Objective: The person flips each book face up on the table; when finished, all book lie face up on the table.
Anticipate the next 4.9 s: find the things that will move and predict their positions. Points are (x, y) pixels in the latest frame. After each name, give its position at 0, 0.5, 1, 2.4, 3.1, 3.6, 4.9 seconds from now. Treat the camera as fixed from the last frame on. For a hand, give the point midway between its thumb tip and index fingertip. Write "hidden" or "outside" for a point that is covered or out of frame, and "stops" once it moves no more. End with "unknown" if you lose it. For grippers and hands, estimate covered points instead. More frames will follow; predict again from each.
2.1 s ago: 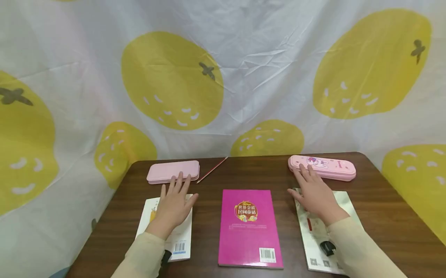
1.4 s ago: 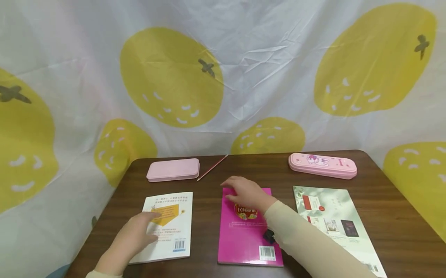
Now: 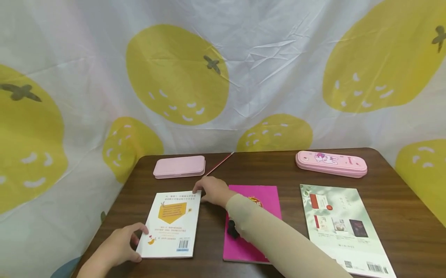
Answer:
white book with orange bear cover: (170, 222) (169, 220) (163, 199) (175, 219) (175, 219) (175, 219) (170, 222)
left hand: (153, 240) (148, 241) (137, 212) (151, 229) (154, 206) (160, 201) (144, 225)
right hand: (201, 194) (202, 193) (206, 177) (206, 193) (205, 215) (206, 231) (208, 204)

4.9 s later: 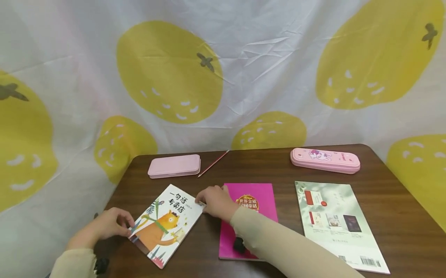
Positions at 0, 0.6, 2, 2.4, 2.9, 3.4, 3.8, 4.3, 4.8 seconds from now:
left hand: (139, 225) (140, 239) (199, 199) (215, 207) (225, 225) (229, 240) (228, 241) (225, 242) (222, 235)
right hand: (203, 203) (201, 196) (254, 187) (269, 185) (273, 188) (271, 190) (270, 189) (270, 189) (272, 186)

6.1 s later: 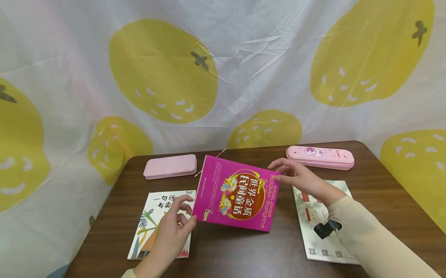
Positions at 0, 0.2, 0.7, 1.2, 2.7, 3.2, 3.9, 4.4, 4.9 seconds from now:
magenta fairy tale book: (236, 194) (237, 196) (243, 209) (247, 216) (247, 216) (247, 216) (245, 218) stops
left hand: (200, 204) (202, 206) (212, 218) (222, 233) (211, 201) (212, 201) (211, 214) (210, 224) (217, 236)
right hand: (271, 170) (272, 175) (269, 189) (266, 188) (278, 213) (280, 219) (278, 206) (274, 197) (269, 190)

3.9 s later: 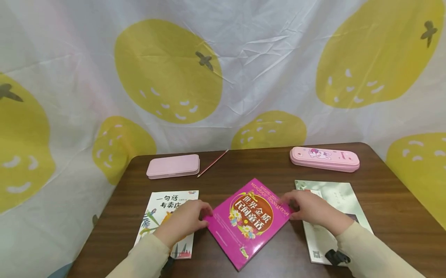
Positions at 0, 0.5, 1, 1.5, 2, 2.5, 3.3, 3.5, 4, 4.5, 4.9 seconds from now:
left hand: (214, 215) (213, 225) (220, 237) (227, 241) (233, 232) (271, 222) (308, 238) (312, 242) (311, 245) (308, 247) (302, 247)
right hand: (282, 207) (278, 199) (273, 191) (269, 186) (285, 190) (311, 189) (344, 189) (346, 190) (345, 191) (348, 191) (349, 189)

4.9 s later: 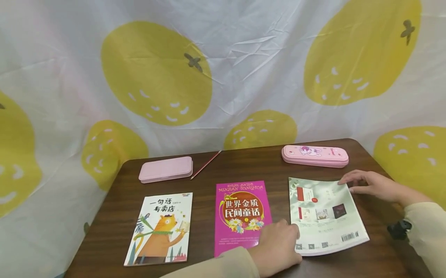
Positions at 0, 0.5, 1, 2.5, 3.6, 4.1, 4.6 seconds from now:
white and pale green magazine: (325, 217) (321, 204) (323, 186) (326, 210) stops
left hand: (296, 244) (291, 233) (289, 219) (298, 233) (277, 195) (279, 195) (280, 198)
right hand: (340, 184) (343, 173) (349, 158) (331, 185) (350, 203) (362, 213) (361, 212)

